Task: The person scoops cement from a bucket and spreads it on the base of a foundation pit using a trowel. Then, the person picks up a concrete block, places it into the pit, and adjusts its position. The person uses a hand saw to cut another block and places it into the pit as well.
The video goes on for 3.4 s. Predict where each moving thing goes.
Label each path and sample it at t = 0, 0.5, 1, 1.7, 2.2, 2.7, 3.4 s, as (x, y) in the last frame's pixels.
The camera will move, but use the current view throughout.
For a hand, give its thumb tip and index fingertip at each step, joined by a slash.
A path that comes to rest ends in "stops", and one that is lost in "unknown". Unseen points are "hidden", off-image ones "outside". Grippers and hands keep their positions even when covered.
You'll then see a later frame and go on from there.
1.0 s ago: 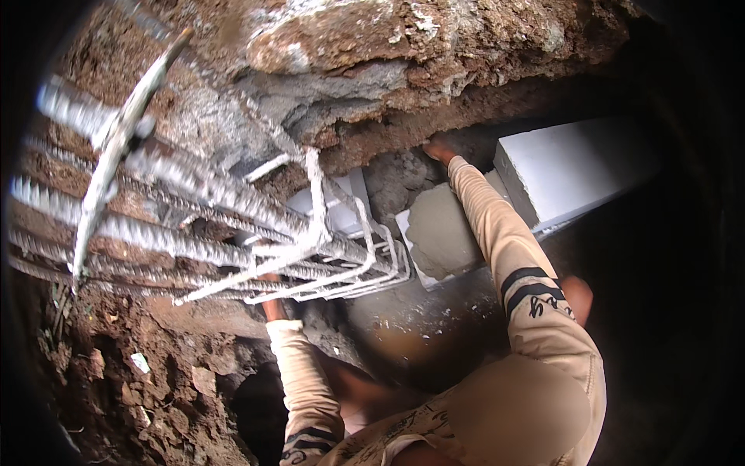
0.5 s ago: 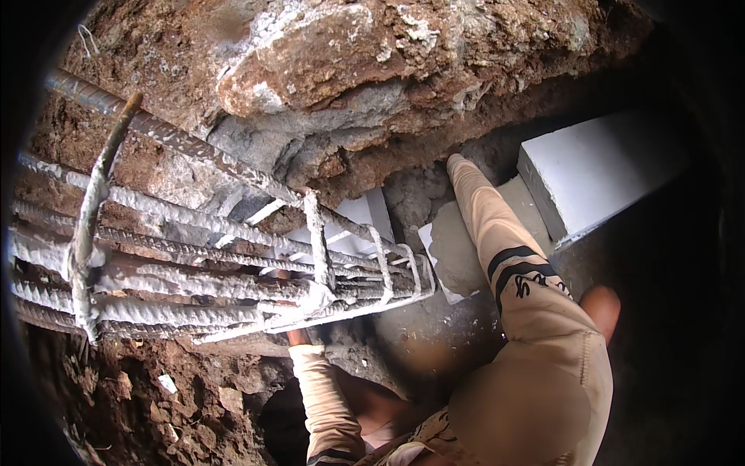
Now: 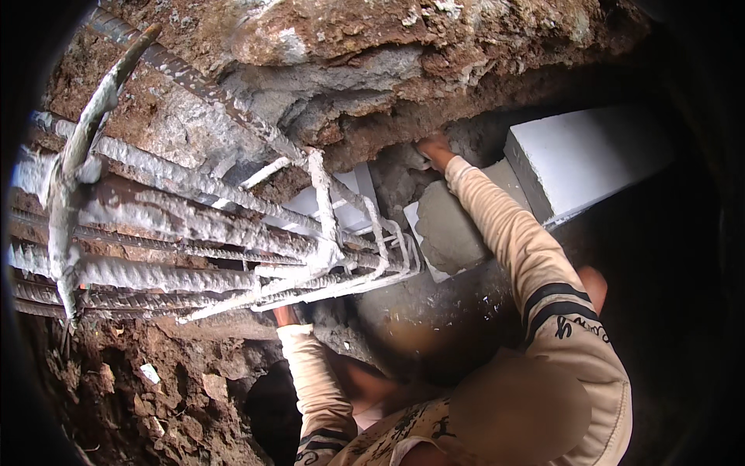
left hand: (291, 285)/(280, 275) (296, 283)/(285, 271) (287, 289)/(275, 278) (291, 284)/(278, 272) (294, 272)/(281, 260) (294, 281)/(281, 268) (288, 248)/(274, 234)
right hand: (408, 149)/(411, 138) (366, 167)/(362, 155) (395, 162)/(393, 155) (375, 148)/(362, 154) (381, 144)/(386, 146) (386, 176)/(396, 164) (382, 161)/(388, 159)

